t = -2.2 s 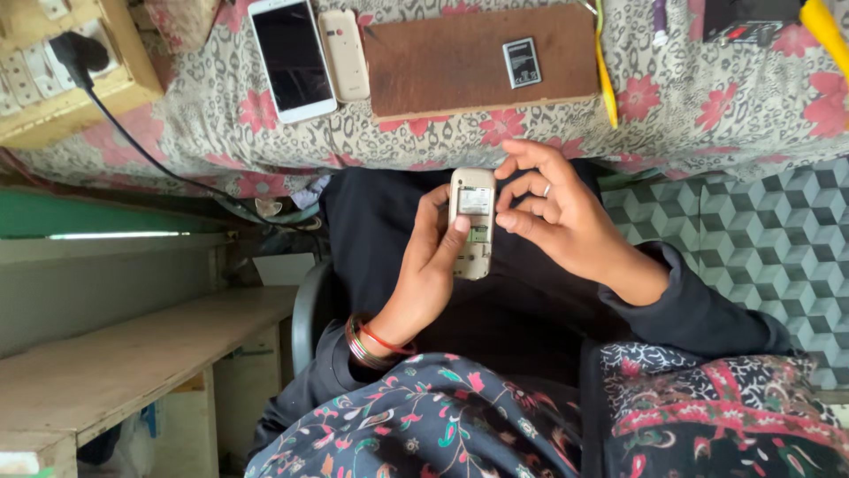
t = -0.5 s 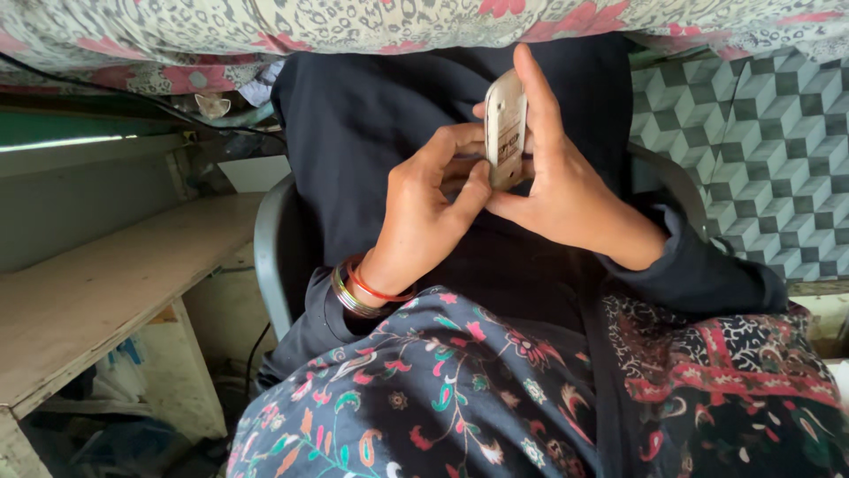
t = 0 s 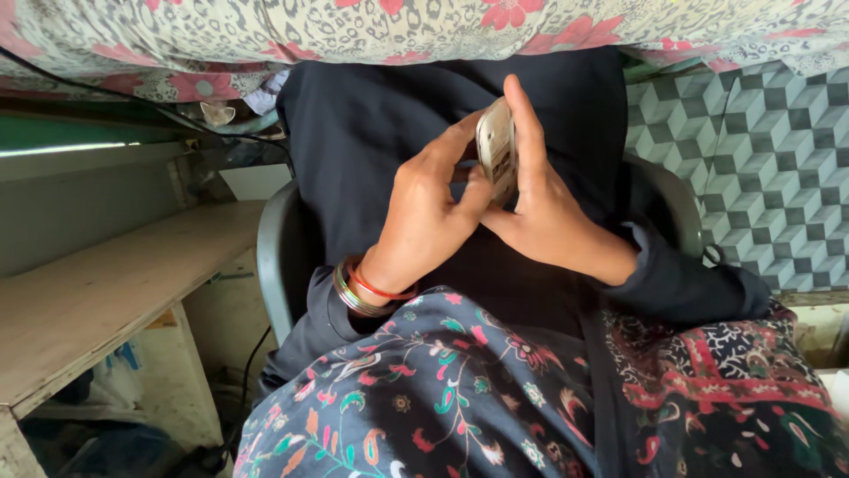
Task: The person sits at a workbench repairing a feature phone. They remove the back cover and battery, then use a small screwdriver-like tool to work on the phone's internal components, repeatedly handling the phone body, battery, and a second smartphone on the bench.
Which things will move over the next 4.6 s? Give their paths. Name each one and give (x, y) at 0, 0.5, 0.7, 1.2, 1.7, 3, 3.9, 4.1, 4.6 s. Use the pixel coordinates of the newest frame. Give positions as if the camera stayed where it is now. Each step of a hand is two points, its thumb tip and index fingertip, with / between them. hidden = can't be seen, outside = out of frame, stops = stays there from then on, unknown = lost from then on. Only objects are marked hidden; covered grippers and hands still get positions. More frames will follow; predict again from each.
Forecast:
cream feature phone body: (497, 150) (492, 143) (497, 141) (497, 145) (478, 161) (478, 238) (472, 245) (472, 248) (463, 233)
left hand: (479, 172)/(490, 106) (498, 145)/(488, 90) (497, 147)/(491, 95) (496, 150)/(492, 94) (481, 179)/(472, 116) (482, 256)/(483, 206) (471, 242)/(474, 199) (470, 242)/(474, 202) (466, 232)/(465, 197)
right hand: (472, 202)/(516, 84) (471, 206)/(499, 81) (472, 195)/(509, 78) (472, 204)/(493, 75) (474, 218)/(493, 175) (493, 237)/(478, 195) (478, 220)/(479, 220) (481, 224)/(479, 223) (492, 217)/(480, 215)

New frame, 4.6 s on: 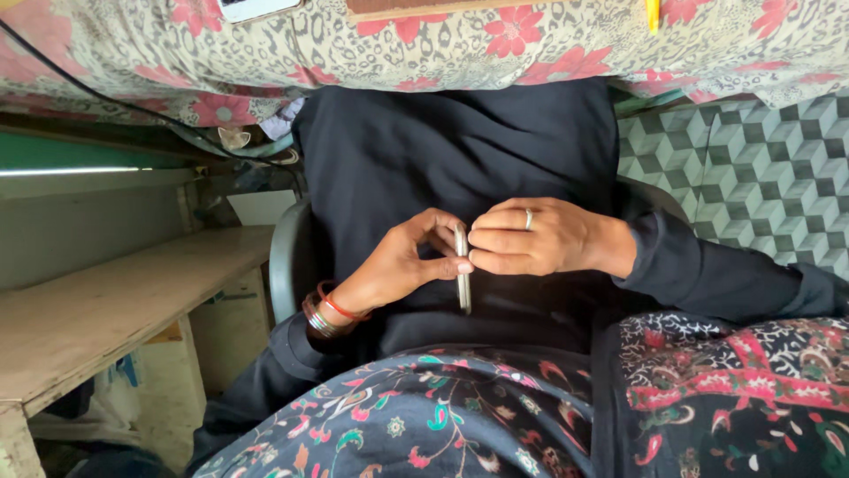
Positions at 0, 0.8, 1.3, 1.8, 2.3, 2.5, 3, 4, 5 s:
cream feature phone body: (463, 270) (470, 256) (470, 250) (473, 245) (473, 244) (474, 244) (475, 234) (535, 72) (562, 56)
left hand: (466, 268)/(465, 236) (478, 263)/(470, 222) (486, 259)/(464, 222) (491, 255)/(462, 219) (491, 254)/(460, 220) (490, 255)/(459, 219) (488, 238)/(462, 199) (495, 137)/(473, 83) (557, 119)/(533, 54)
right hand: (489, 254)/(477, 253) (483, 238)/(474, 218) (486, 235)/(476, 218) (489, 233)/(478, 220) (488, 232)/(480, 218) (487, 230)/(477, 216) (497, 218)/(479, 198) (565, 105)/(567, 6) (566, 90)/outside

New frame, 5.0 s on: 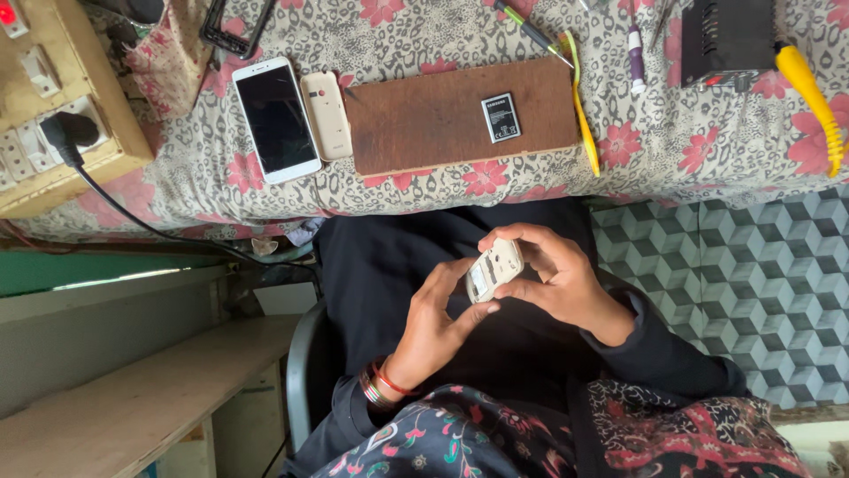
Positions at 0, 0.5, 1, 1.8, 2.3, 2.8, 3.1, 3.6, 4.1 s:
cream feature phone body: (494, 271) (494, 277) (509, 279) (476, 245) (427, 154) (414, 133) (414, 133) (414, 133) (407, 134)
yellow toothbrush: (581, 106) (581, 106) (581, 106) (581, 106) (581, 106) (581, 106) (560, 102) (615, 67) (457, 163)
left hand: (497, 310)/(476, 262) (488, 301)/(488, 284) (501, 303)/(493, 293) (454, 256)/(474, 254) (427, 196)/(446, 183) (399, 215)/(398, 203) (365, 191)/(351, 160) (439, 174)/(415, 125) (431, 171)/(365, 124)
right hand: (501, 290)/(499, 233) (522, 263)/(498, 244) (531, 252)/(509, 258) (522, 257)/(509, 217) (517, 242)/(512, 204) (553, 174)/(569, 139) (550, 148)/(568, 107) (603, 121)/(602, 97) (486, 169)/(476, 150)

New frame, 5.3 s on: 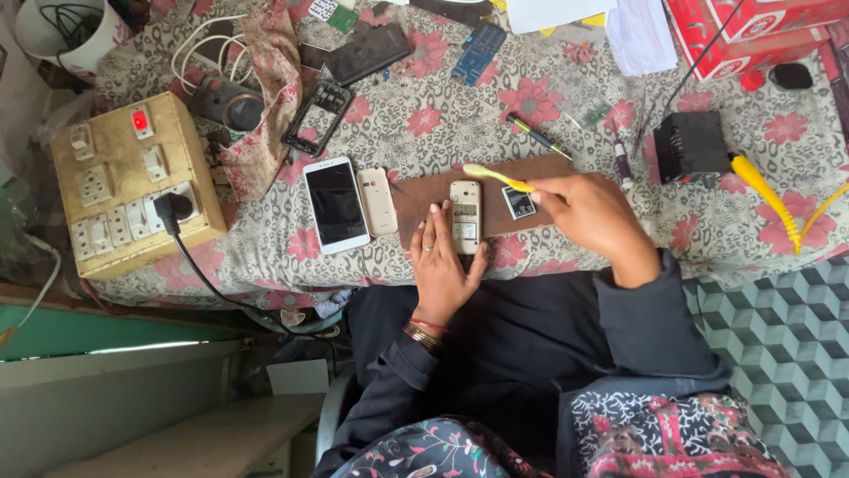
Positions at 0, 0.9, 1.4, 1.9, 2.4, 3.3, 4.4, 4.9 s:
yellow toothbrush: (505, 181) (501, 232) (503, 242) (508, 241) (512, 260) (561, 254) (602, 207) (605, 202)
left hand: (483, 243)/(433, 205) (480, 244)/(430, 208) (485, 247)/(439, 210) (486, 249)/(445, 212) (478, 257)/(450, 215) (482, 256)/(467, 219) stops
right hand: (536, 208)/(527, 197) (533, 238)/(523, 229) (540, 251)/(524, 242) (543, 252)/(527, 241) (545, 272)/(533, 259) (592, 276)/(584, 259) (617, 241)/(611, 227) (617, 235)/(608, 227)

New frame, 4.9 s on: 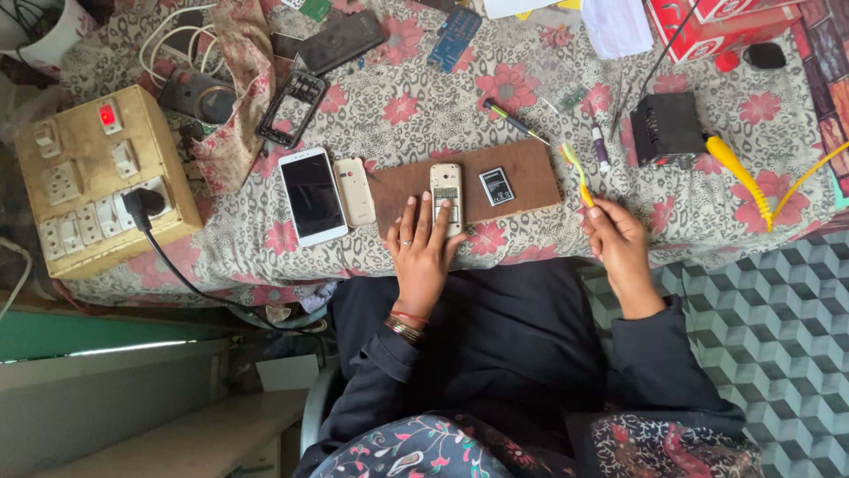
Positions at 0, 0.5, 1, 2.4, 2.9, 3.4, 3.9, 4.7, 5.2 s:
cream feature phone body: (447, 199) (443, 193) (449, 209) (472, 377) (484, 373) (483, 371) (482, 371) (478, 363) (468, 354)
green and grey screwdriver: (515, 121) (515, 121) (515, 121) (644, 323) (584, 435) (559, 435) (559, 453) (580, 449) (582, 270)
left hand: (463, 233)/(445, 200) (435, 227)/(428, 210) (429, 238)/(425, 217) (443, 420)/(421, 439) (454, 419)/(432, 438) (455, 418)/(431, 442) (453, 417)/(433, 439) (448, 402)/(426, 424) (436, 400)/(419, 415)
right hand: (594, 211)/(585, 203) (595, 212)/(584, 204) (596, 200)/(607, 176) (590, 339)/(574, 305) (518, 475)/(493, 426) outside/(519, 443) outside/(539, 475) (573, 469)/(575, 449) (551, 307)/(544, 255)

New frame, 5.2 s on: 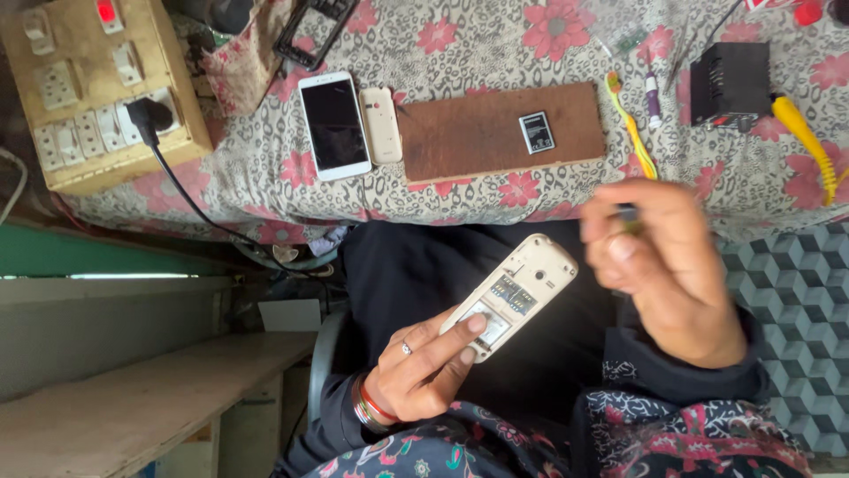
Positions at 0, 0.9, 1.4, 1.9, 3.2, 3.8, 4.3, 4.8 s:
cream feature phone body: (509, 297) (519, 290) (529, 284) (528, 282) (517, 297) (518, 281) (532, 260) (520, 227)
green and grey screwdriver: (627, 223) (607, 248) (615, 231) (605, 223) hidden hidden hidden hidden
left hand: (471, 342)/(454, 356) (490, 321)/(482, 329) (486, 333)/(452, 316) (486, 331)/(479, 308) (462, 296)/(460, 249) (458, 293)/(456, 245) (479, 310)/(471, 249) (481, 258)/(489, 229)
right hand: (616, 251)/(618, 191) (591, 273)/(590, 222) (588, 254)/(609, 205) (587, 243)/(600, 198) (570, 359)/(570, 288) (573, 334)/(565, 260) (605, 278)/(575, 213) (569, 200)/(555, 189)

